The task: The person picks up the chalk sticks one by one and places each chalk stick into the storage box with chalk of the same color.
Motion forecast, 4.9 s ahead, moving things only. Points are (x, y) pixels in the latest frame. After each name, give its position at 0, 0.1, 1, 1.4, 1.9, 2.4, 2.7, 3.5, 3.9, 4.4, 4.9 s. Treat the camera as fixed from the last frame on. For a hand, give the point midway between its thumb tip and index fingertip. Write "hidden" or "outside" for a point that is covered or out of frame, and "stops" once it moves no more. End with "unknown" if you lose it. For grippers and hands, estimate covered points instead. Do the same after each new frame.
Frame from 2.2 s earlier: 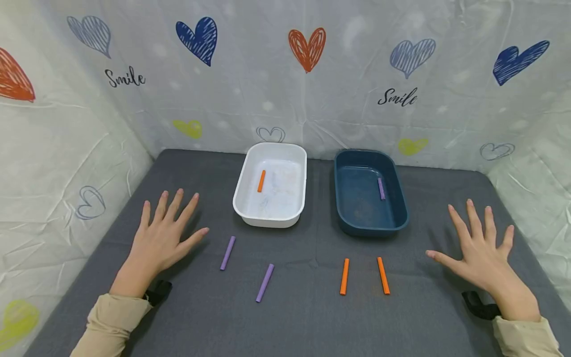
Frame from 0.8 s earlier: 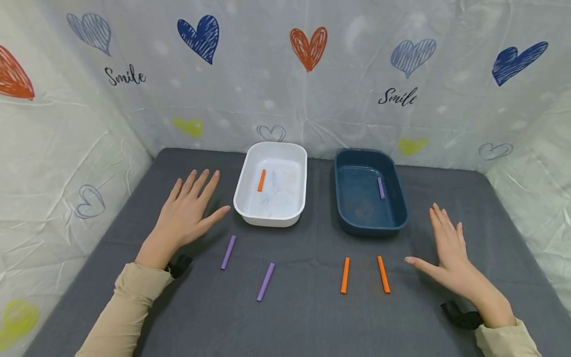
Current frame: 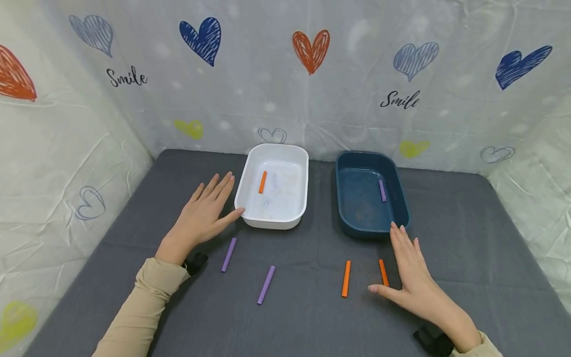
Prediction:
orange chalk stick: (346, 279) (346, 279) (346, 279) (346, 277) (342, 273) (334, 266) (331, 260) (318, 234) (307, 219) (290, 205) (280, 179)
right hand: (360, 254) (356, 257) (327, 270) (326, 271) (323, 268) (316, 261) (313, 256) (299, 231) (288, 217) (274, 203) (265, 177)

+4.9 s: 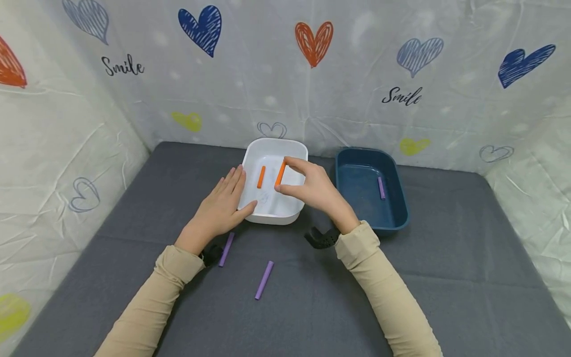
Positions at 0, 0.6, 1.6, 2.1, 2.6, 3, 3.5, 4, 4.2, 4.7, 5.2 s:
orange chalk stick: (280, 175) (269, 170) (274, 162) (273, 160) (277, 166) (279, 175) stops
right hand: (265, 173) (254, 168) (258, 162) (257, 159) (260, 166) (260, 176) (259, 178) (259, 177) (259, 175) (257, 168) (258, 159)

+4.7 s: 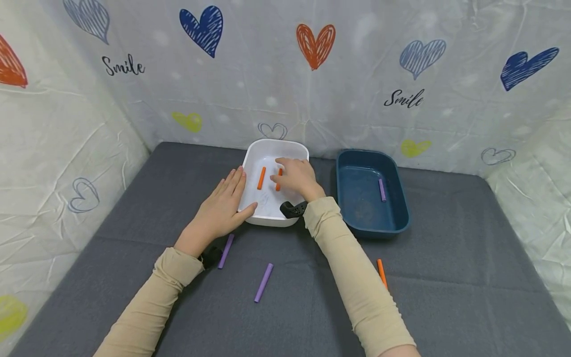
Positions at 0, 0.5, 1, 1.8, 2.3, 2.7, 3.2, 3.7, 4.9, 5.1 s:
right hand: (258, 169) (259, 160) (264, 159) (298, 180) (324, 200) (351, 218) (368, 237) (368, 252) (359, 272) (358, 271)

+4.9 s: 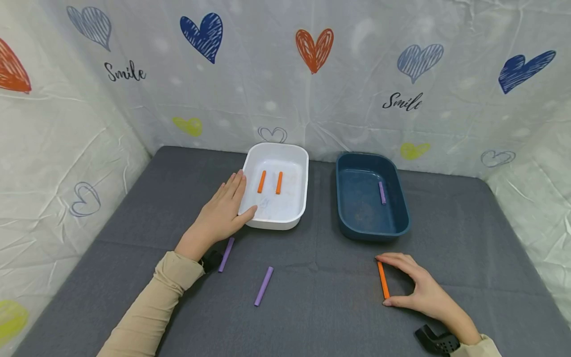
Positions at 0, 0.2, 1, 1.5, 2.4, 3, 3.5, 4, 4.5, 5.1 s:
orange chalk stick: (384, 281) (383, 280) (384, 273) (380, 268) (368, 258) (354, 252) (338, 245) (324, 228) (315, 211) (298, 200)
right hand: (360, 274) (359, 274) (360, 267) (358, 262) (349, 252) (336, 246) (320, 239) (306, 226) (299, 210) (284, 197)

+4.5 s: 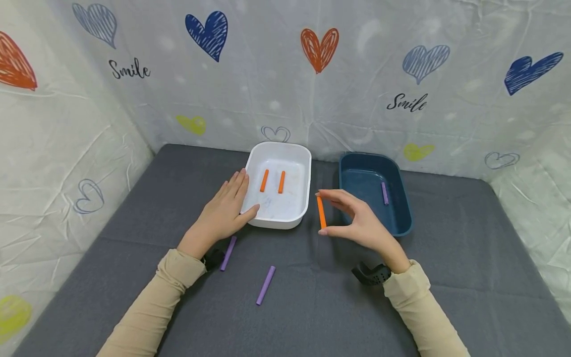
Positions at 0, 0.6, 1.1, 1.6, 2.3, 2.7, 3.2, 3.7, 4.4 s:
orange chalk stick: (321, 212) (304, 199) (294, 190) (293, 182) (292, 172) (289, 167) (289, 166) (289, 166) (294, 178)
right hand: (302, 210) (287, 197) (275, 188) (274, 182) (273, 171) (271, 164) (270, 165) (269, 165) (276, 178)

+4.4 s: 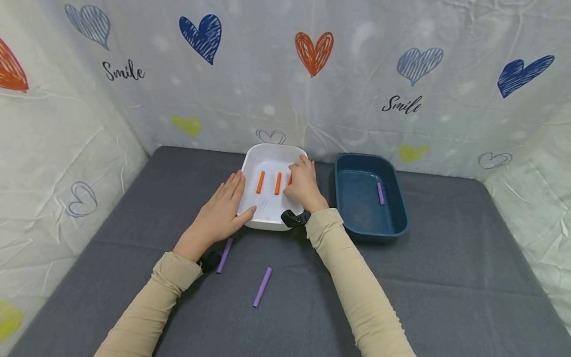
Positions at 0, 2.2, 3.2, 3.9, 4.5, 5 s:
right hand: (272, 179) (275, 187) (266, 166) (281, 158) (311, 175) (344, 190)

